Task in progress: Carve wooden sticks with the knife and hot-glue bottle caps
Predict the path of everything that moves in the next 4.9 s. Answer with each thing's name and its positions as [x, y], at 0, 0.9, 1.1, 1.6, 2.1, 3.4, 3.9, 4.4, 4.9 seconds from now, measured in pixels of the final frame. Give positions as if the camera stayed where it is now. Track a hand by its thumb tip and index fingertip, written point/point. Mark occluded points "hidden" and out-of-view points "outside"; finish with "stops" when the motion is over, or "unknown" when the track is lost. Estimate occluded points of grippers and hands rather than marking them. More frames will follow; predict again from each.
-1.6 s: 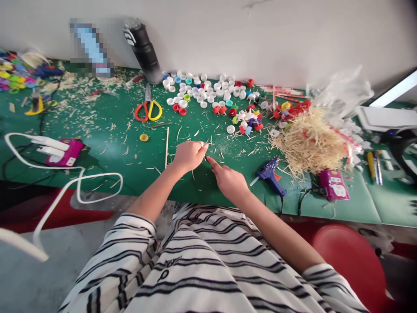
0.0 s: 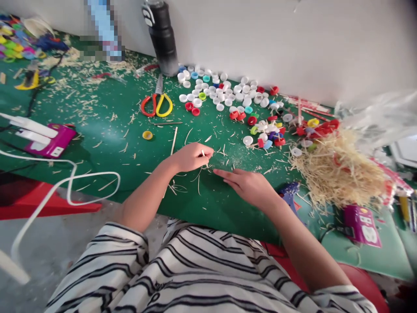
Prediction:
short wooden stick: [205, 156] [202, 154] [209, 160] [212, 163] [212, 163] [216, 156] [213, 160] stops
red utility knife: [222, 176] [232, 177] [231, 174] [230, 181] [229, 180] [224, 174] [229, 180] [223, 175] [228, 178]
left hand: [207, 161]/[201, 162] [208, 145]/[193, 154] [215, 152]/[200, 161] [218, 162]/[208, 168] [217, 161]/[206, 168] [222, 156]/[206, 165] [220, 157]/[204, 167] [218, 158]/[211, 167] [220, 158]/[209, 168]
right hand: [227, 180]/[216, 170] [239, 180]/[227, 170] [237, 179]/[225, 169] [235, 182]/[222, 175] [235, 181]/[224, 174] [228, 177]/[217, 168] [234, 182]/[222, 175] [226, 178]/[216, 168] [231, 180]/[221, 171]

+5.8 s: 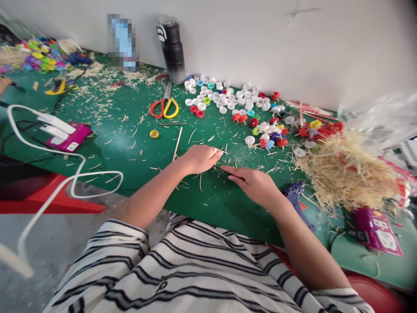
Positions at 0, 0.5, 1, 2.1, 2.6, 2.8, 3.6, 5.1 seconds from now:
left hand: [222, 153]/[212, 165] [221, 152]/[214, 161] [223, 156]/[220, 154] [227, 151]/[210, 159] stops
right hand: [231, 176]/[221, 165] [233, 178]/[222, 170] [232, 178]/[221, 170] [234, 179]/[223, 170] [235, 178]/[223, 168] [234, 176]/[224, 166] [229, 177]/[231, 176] [228, 174]/[231, 172]

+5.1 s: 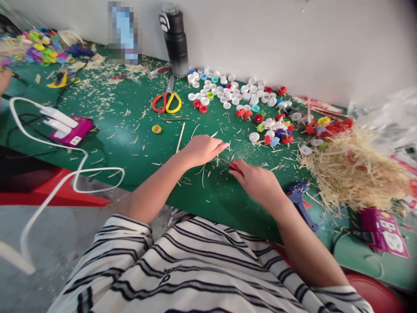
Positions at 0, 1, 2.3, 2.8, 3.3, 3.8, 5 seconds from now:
right hand: [232, 172]/[234, 169] [229, 170]/[236, 170] [229, 174]/[236, 173] [231, 176]/[238, 177] [233, 178]/[241, 182] [229, 176]/[237, 177] [233, 176]/[240, 176]

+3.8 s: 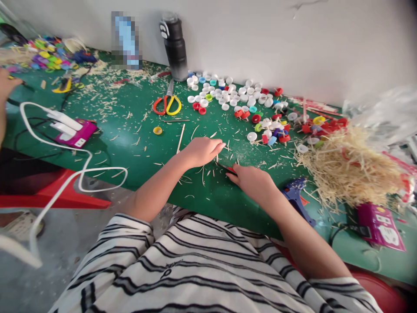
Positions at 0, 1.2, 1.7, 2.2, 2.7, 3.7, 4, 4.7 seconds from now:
red utility knife: [230, 170] [232, 170] [240, 176] [239, 176] [241, 175] [238, 170] [237, 169] [234, 167]
right hand: [229, 174]/[237, 175] [232, 175]/[240, 174] [239, 179]/[247, 182] [238, 180]/[244, 180] [238, 179]/[245, 182] [236, 173]/[243, 175] [237, 174]/[239, 168] [237, 171]/[229, 162]

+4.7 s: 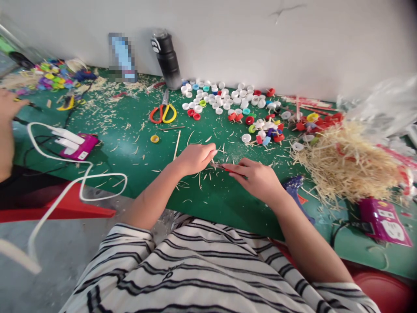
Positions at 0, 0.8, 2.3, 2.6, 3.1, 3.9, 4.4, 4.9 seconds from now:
red utility knife: [229, 170] [222, 173] [221, 172] [223, 175] [221, 174] [221, 178] [226, 177] [224, 175]
left hand: [215, 152]/[210, 158] [210, 155]/[204, 160] [220, 154]/[207, 161] [219, 155]/[206, 162] [222, 156]/[207, 163] [224, 159]/[211, 166] [218, 156]/[208, 162] [218, 152]/[207, 159]
right hand: [232, 173]/[224, 165] [231, 173]/[214, 167] [225, 176]/[215, 166] [227, 178]/[217, 167] [225, 176]/[216, 167] [223, 181]/[215, 172] [228, 178]/[219, 169] [226, 178]/[216, 168]

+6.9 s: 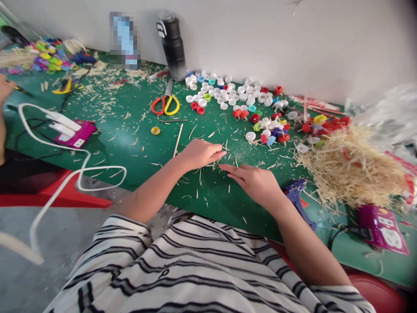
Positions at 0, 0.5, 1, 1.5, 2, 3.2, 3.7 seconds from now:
short wooden stick: [214, 163] [212, 163] [213, 161] [212, 160] [212, 162] [212, 157] [214, 152]

